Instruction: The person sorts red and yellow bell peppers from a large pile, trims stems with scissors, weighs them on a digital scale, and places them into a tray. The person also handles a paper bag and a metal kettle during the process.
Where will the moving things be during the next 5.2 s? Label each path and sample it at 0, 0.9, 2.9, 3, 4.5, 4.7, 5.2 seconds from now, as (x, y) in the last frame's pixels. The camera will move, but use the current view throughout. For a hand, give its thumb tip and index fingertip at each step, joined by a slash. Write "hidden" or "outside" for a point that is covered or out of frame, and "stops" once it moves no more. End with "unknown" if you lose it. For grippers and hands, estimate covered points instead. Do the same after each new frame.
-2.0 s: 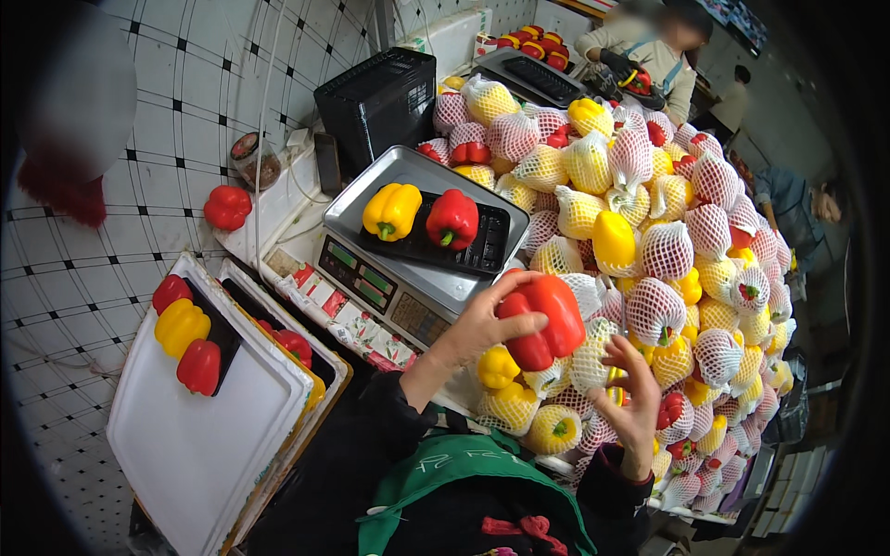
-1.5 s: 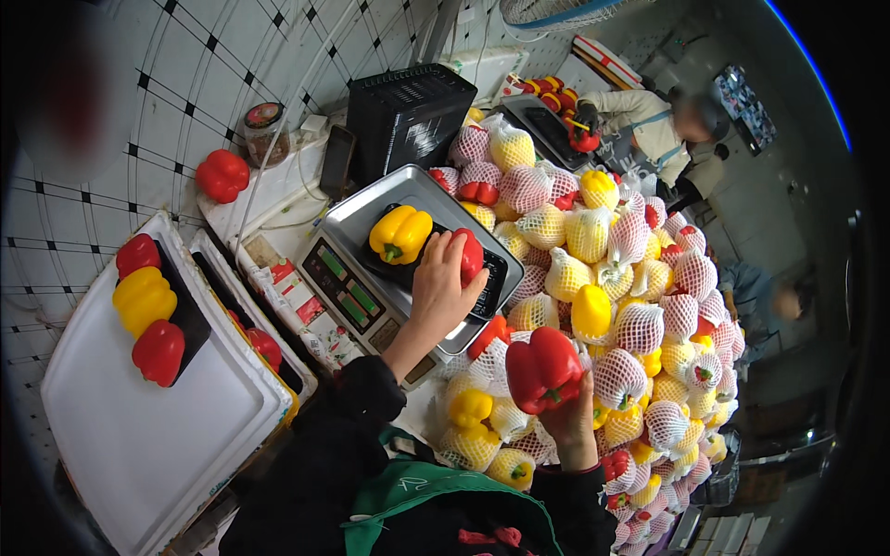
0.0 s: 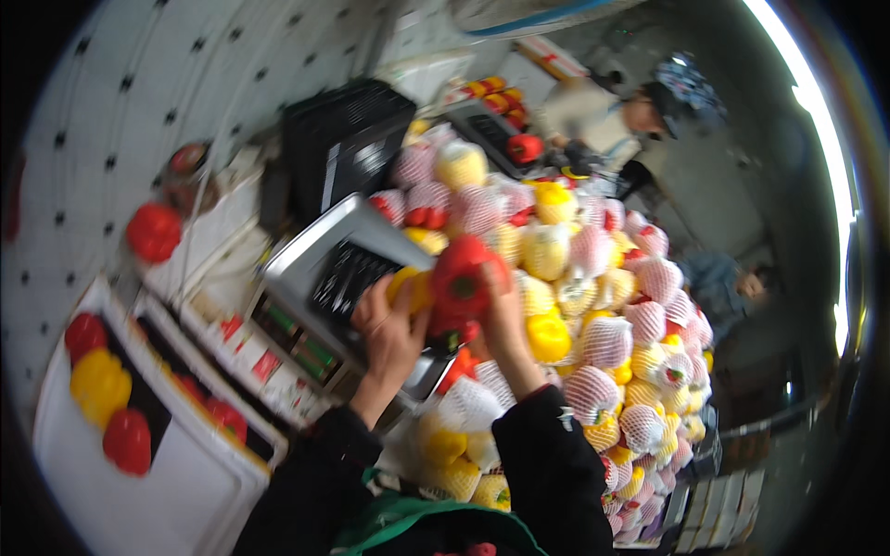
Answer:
large red bell pepper: (464, 282) (355, 264) stops
metal kettle: hidden hidden (363, 423) (363, 423) outside outside outside
left hand: (427, 309)/(409, 279) (424, 325)/(421, 297) outside outside (296, 511)/(294, 510) (307, 513)/(307, 511) (346, 531)/(352, 513)
right hand: (485, 263)/(485, 252) (386, 330)/(393, 292) (398, 437)/(411, 423) (397, 435)/(409, 421) outside outside outside

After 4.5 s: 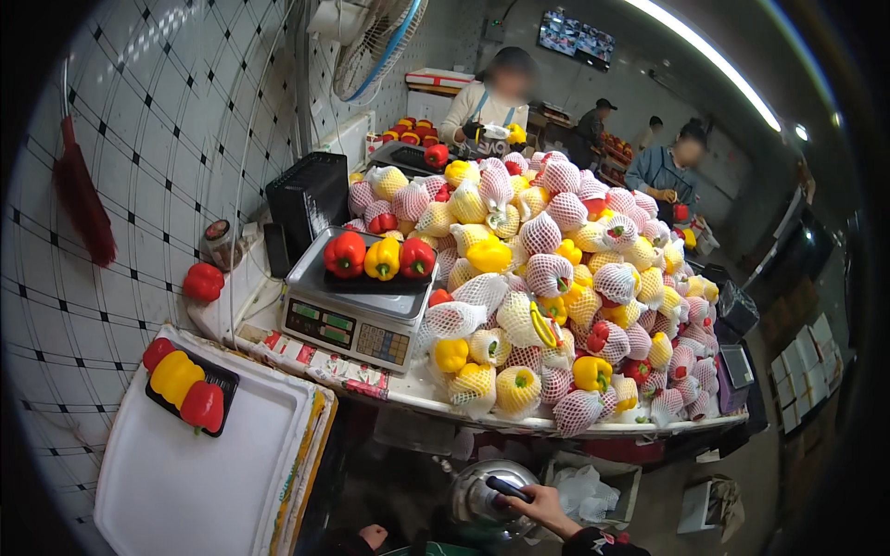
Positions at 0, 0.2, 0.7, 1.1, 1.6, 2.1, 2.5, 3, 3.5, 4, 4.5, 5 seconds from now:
metal kettle: (494, 498) (506, 505) (484, 506) (478, 519) (494, 529) (506, 523) (516, 529) (523, 534) (520, 534) (516, 534) (517, 532) (520, 546)
left hand: (385, 530)/(383, 532) (392, 519)/(392, 520) (421, 498)/(419, 474) (419, 514)/(419, 500) (437, 521)/(438, 514) (374, 498)/(370, 499) (371, 513)/(368, 518) (376, 510)/(376, 514) (377, 515)/(375, 517) (375, 510)/(374, 514) (370, 501)/(361, 511) (376, 507)/(366, 516)
right hand: (507, 501)/(515, 499) (515, 502)/(524, 498) (479, 521)/(488, 512) (474, 541)/(478, 529) outside/(484, 542) (491, 542)/(497, 534) (498, 543)/(503, 539) (499, 549)/(507, 546) (498, 548)/(506, 544) (491, 549)/(502, 542) (489, 548)/(501, 538) (497, 555)/(508, 546)

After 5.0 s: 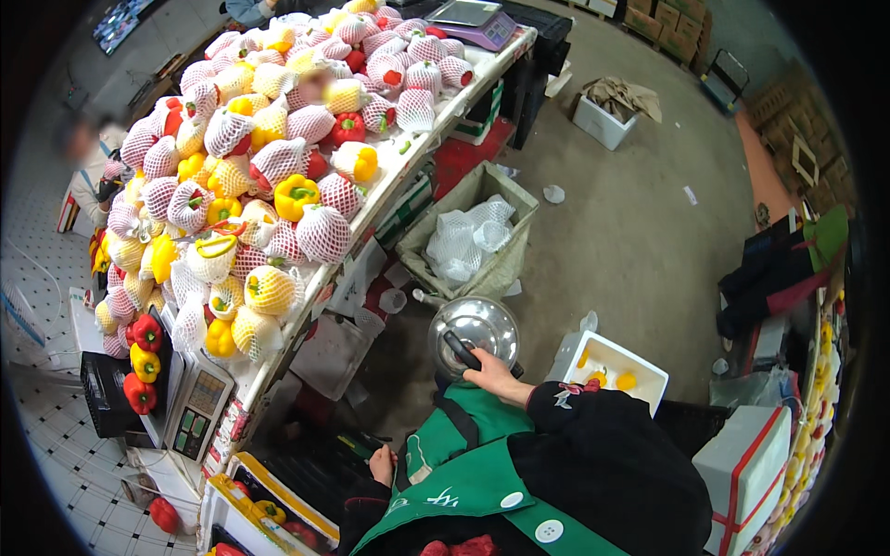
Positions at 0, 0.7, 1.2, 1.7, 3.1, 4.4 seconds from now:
metal kettle: (474, 338) (543, 343) (612, 284) (624, 146) (533, 10) (553, 5)
left hand: (385, 443)/(392, 453) (393, 438)/(399, 446) (440, 357)/(444, 366) (443, 326)/(449, 336) (552, 273)/(558, 277) (573, 401)/(579, 396)
right hand: (463, 373)/(464, 352) (543, 352)/(545, 347) (605, 307)/(605, 303) (645, 138)/(645, 141) outside (442, 243)/(439, 249)

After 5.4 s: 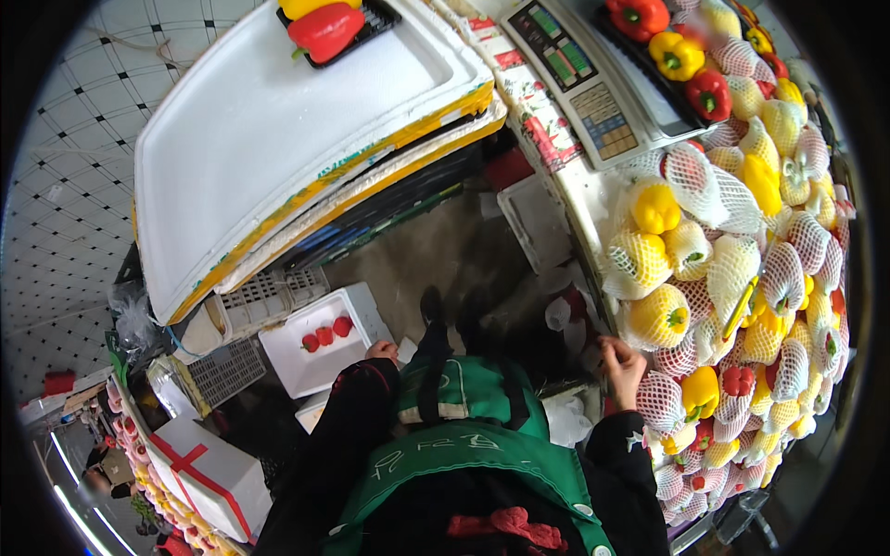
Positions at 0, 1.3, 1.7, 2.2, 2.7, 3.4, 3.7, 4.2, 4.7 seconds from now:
large red bell pepper: (637, 14) (637, 14) (637, 14) (643, 15) (621, 8) outside (233, 50) (233, 60) (241, 24)
yellow bell pepper: (676, 54) (676, 54) (676, 54) (674, 58) (656, 55) outside (321, 48) (253, 85) (249, 49)
dark red bell pepper: (708, 95) (708, 95) (708, 95) (709, 95) (691, 93) (645, 15) (418, 37) (276, 105) (255, 76)
black plastic tray: (658, 74) (658, 74) (658, 74) (658, 71) (645, 74) (583, 32) (324, 91) (241, 105) (239, 67)
left hand: (395, 342)/(396, 344) (585, 43)/(577, 34) outside outside outside outside (214, 38)/(221, 57) (215, 52)/(230, 52) (226, 50)/(226, 43)
right hand: (608, 343)/(604, 341) (723, 191)/(727, 162) (708, 97)/(729, 98) (714, 101)/(724, 96) (700, 99)/(706, 93) (667, 18)/outside (444, 27)/(452, 10) (295, 91)/(330, 86) (289, 111)/(298, 98)

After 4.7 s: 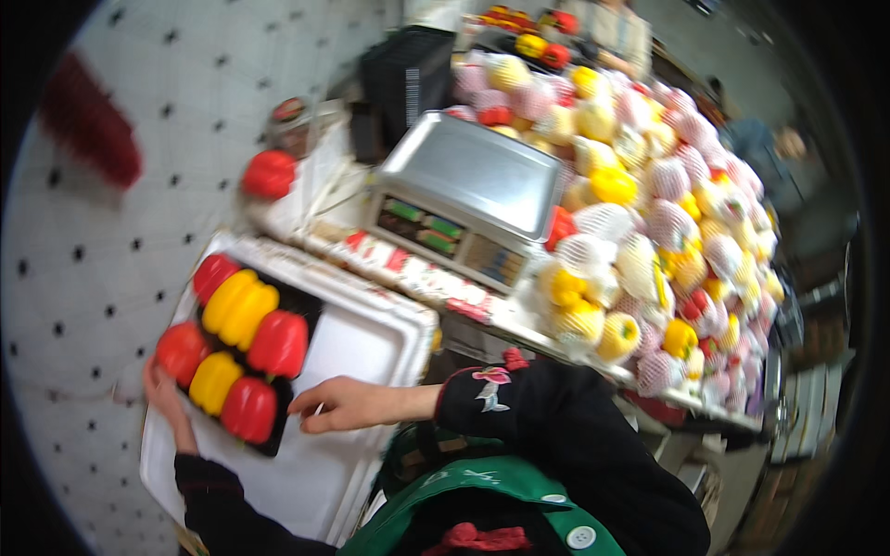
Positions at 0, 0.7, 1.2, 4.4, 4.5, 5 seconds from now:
yellow-handled scissors: hidden (650, 274) (637, 281) (574, 488) (582, 485) (661, 306)
empty white foam nets: (585, 260) (585, 260) (599, 253) (637, 429) (637, 429) hidden
left hand: (158, 363)/(151, 354) (110, 308)/(109, 295) (586, 267)/(580, 208) (615, 463)/(617, 459) (618, 460)/(619, 455) (642, 312)/(650, 287)
right hand: (310, 429)/(294, 408) (664, 273)/(668, 263) (642, 290)/(648, 279) (575, 481)/(586, 481) (583, 476)/(593, 476) (650, 312)/(662, 309)

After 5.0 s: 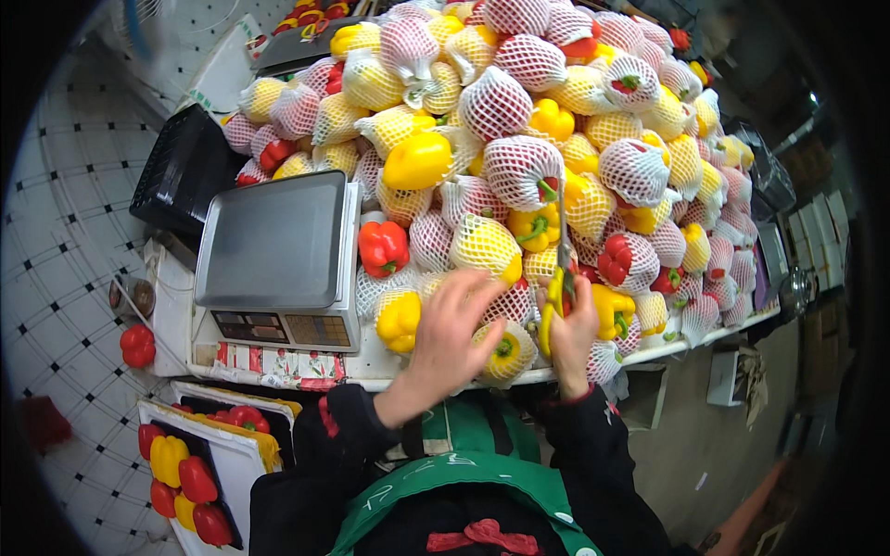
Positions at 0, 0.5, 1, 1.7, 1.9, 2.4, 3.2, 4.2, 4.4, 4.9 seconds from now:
yellow-handled scissors: (559, 278) (514, 256) (518, 281) (501, 306) (477, 331) (470, 336) (534, 280) (452, 338) (449, 341) (444, 347)
long-stemmed yellow bell pepper: (487, 250) (478, 253) (452, 314) (439, 304) (387, 294) (360, 279) (452, 280) (395, 363) (389, 366) (384, 376)
white foam net sleeve: (483, 246) (473, 250) (434, 294) (342, 144) stops
left hand: (502, 327)/(502, 289) (483, 270)/(471, 231) (447, 241)/(445, 228) (423, 331)/(428, 266) (418, 338)/(371, 253) (388, 314)/(348, 244) (446, 322)/(472, 325) (167, 175)/(165, 181) (167, 171)/(163, 177) (166, 168)/(158, 171)
right hand: (541, 297)/(560, 284) (504, 279)/(530, 262) (502, 320)/(488, 287) (472, 341)/(479, 298) (453, 371)/(476, 305) (458, 374)/(471, 331) (523, 316)/(482, 292) (423, 368)/(425, 329) (415, 366)/(423, 328) (407, 376)/(414, 345)

